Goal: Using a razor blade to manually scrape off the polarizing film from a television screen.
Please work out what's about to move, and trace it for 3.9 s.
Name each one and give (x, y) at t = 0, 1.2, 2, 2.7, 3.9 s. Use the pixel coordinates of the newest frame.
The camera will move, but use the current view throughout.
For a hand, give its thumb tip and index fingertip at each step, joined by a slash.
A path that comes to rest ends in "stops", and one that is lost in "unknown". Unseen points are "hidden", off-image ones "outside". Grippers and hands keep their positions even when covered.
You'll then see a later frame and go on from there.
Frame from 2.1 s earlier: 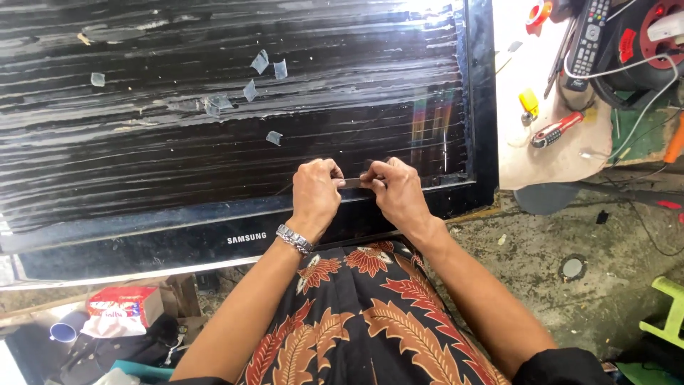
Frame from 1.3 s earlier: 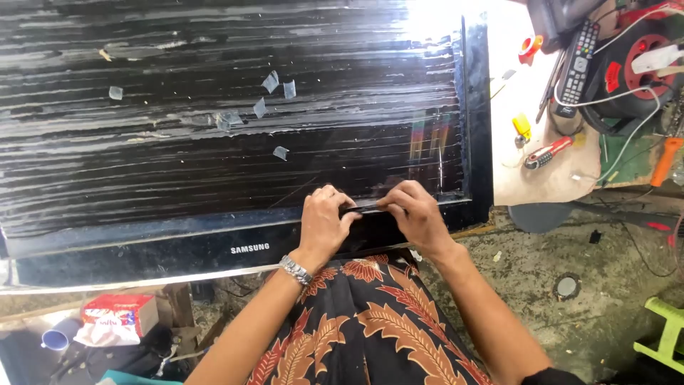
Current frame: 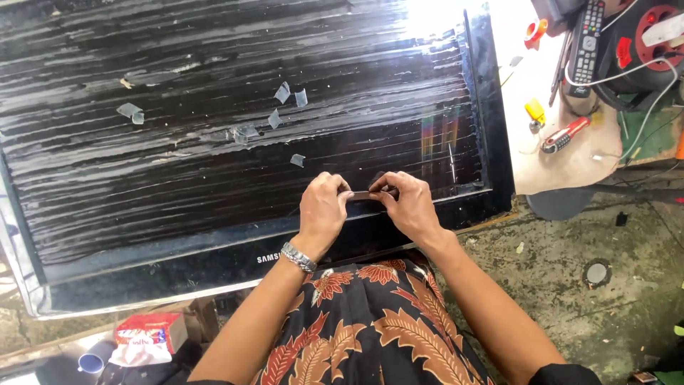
steel razor blade: (360, 196) (373, 213) (352, 200) (348, 201) (390, 202)
grey film scrap: hidden hidden (203, 104) (175, 110) (175, 110)
left hand: (352, 194)/(346, 194) (364, 219)/(360, 213) (279, 146)/(267, 156) (338, 203)/(334, 206) (363, 206)/(368, 203)
right hand: (371, 194)/(370, 189) (395, 205)/(390, 209) (370, 199)/(369, 193) (367, 197)/(363, 197) (410, 206)/(407, 206)

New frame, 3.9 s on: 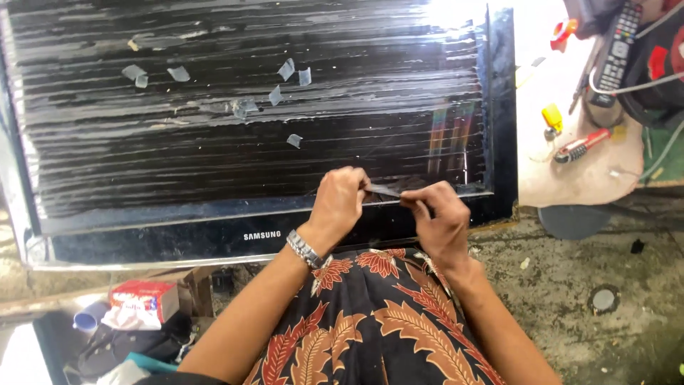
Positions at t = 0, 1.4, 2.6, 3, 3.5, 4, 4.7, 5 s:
steel razor blade: (385, 191) (334, 194) (339, 179) (313, 185) (316, 192) (323, 204) (394, 175) (305, 185)
grey film scrap: hidden hidden (218, 64) (145, 80) stops
grey film scrap: hidden hidden hidden hidden hidden hidden (338, 166) (189, 102)
left hand: (359, 193)/(363, 190) (327, 192)/(321, 195) (216, 88)/(219, 95) (304, 183)/(300, 181) (308, 192)/(302, 193) (318, 201)/(309, 202) (331, 162)/(333, 173) (186, 106)/(170, 114)
right hand: (405, 197)/(401, 196) (354, 193)/(346, 192) (355, 187)/(356, 179) (325, 185)/(324, 179) (334, 190)/(329, 189) (341, 197)/(338, 199) (408, 184)/(412, 181) (325, 189)/(324, 180)

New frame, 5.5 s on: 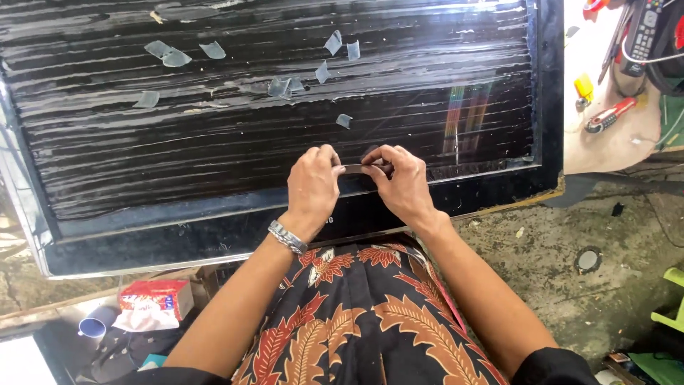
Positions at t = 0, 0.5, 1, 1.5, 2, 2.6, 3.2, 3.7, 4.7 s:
steel razor blade: (355, 169) (351, 175) (361, 185) (375, 182) (338, 162) (341, 166) (341, 181) (350, 193) (364, 172)
grey film scrap: hidden hidden hidden (356, 188) (176, 54) stops
left hand: (343, 170)/(335, 169) (340, 179)/(336, 180) (351, 188)/(344, 190) (357, 188)/(355, 185) (289, 134)/(287, 126) (329, 161)/(325, 159) (330, 185)/(326, 185) (337, 190)/(333, 194) (81, 99)/(52, 94)
right hand: (364, 168)/(363, 161) (373, 174)/(367, 173) (382, 184)/(377, 184) (402, 180)/(396, 182) (363, 165)/(362, 158) (355, 166)/(353, 158) (362, 180)/(355, 180) (370, 186)/(367, 187) (385, 181)/(387, 173)

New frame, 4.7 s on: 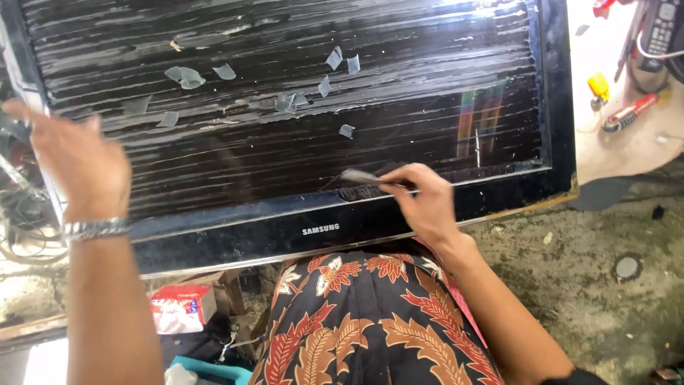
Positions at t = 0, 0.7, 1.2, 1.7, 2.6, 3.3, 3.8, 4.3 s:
steel razor blade: (363, 178) (329, 177) (330, 186) (340, 196) (365, 175) (313, 181) (314, 183) (309, 186)
left hand: (110, 118)/(86, 115) (318, 176)/(311, 171) (322, 189)/(317, 189) (331, 199)/(324, 200) (176, 113)/(172, 95) (58, 120)/(52, 124) (305, 178)/(304, 175) (301, 185)/(299, 187)
right hand: (384, 186)/(387, 178) (341, 177)/(339, 170) (353, 186)/(345, 185) (359, 195)/(353, 195) (384, 189)/(387, 181) (329, 187)/(329, 185) (328, 183)/(328, 176) (329, 185)/(323, 183)

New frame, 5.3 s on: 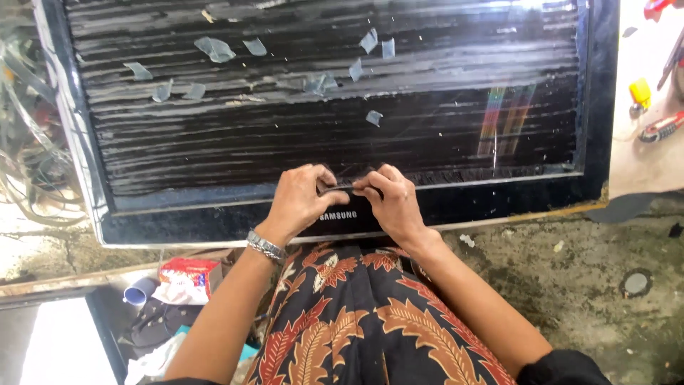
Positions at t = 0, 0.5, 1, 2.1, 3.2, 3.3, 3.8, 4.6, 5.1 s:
steel razor blade: (342, 187) (445, 162) (335, 174) (315, 165) (323, 185) (325, 194) (400, 165) (382, 158) (407, 144)
grey film scrap: hidden (376, 185) hidden (121, 96) stops
grey film scrap: hidden hidden hidden hidden hidden hidden (327, 182) (189, 132) (50, 82)
left hand: (341, 193)/(336, 190) (376, 186)/(370, 186) (66, 93)/(58, 97) (305, 163)/(302, 159) (316, 189)/(312, 190) (319, 193)/(313, 191) (328, 196)/(325, 196) (411, 86)/(418, 95) (306, 140)/(302, 147)
right hand: (361, 187)/(358, 187) (455, 174)/(462, 173) (354, 185)/(354, 179) (326, 168)/(326, 158) (345, 185)/(339, 186) (347, 188)/(342, 189) (412, 171)/(411, 173) (393, 174)/(398, 172) (410, 164)/(415, 161)

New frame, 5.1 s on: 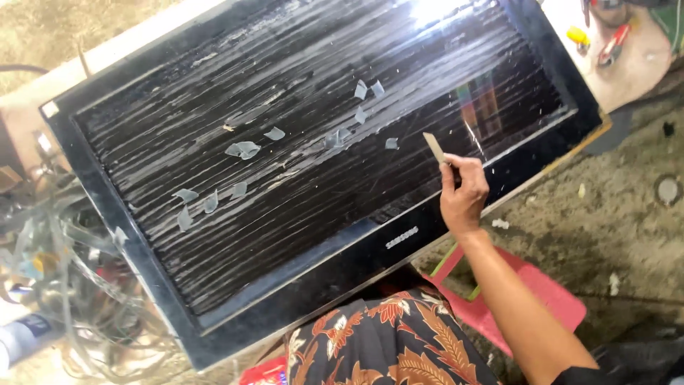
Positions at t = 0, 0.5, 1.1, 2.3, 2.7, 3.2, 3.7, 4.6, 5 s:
steel razor blade: (435, 149) (434, 150) (353, 206) (375, 227) (412, 192) (360, 219) (350, 218) (365, 230) (403, 202)
grey film scrap: hidden hidden hidden hidden (371, 226) (214, 176) stops
left hand: (369, 176)/(365, 185) (407, 284)/(382, 289) (344, 206)/(341, 206) (372, 233)/(365, 228) (379, 228)/(378, 230) (207, 232)/(198, 230) (344, 217)/(341, 219) (355, 235)/(355, 235) (388, 213)/(387, 209)
right hand: (446, 163)/(448, 159) (441, 162)/(443, 158) (362, 203)/(362, 197) (391, 219)/(388, 218) (432, 190)/(431, 190) (375, 216)/(373, 210) (362, 211)/(357, 206) (382, 222)/(380, 224) (413, 197)/(409, 198)

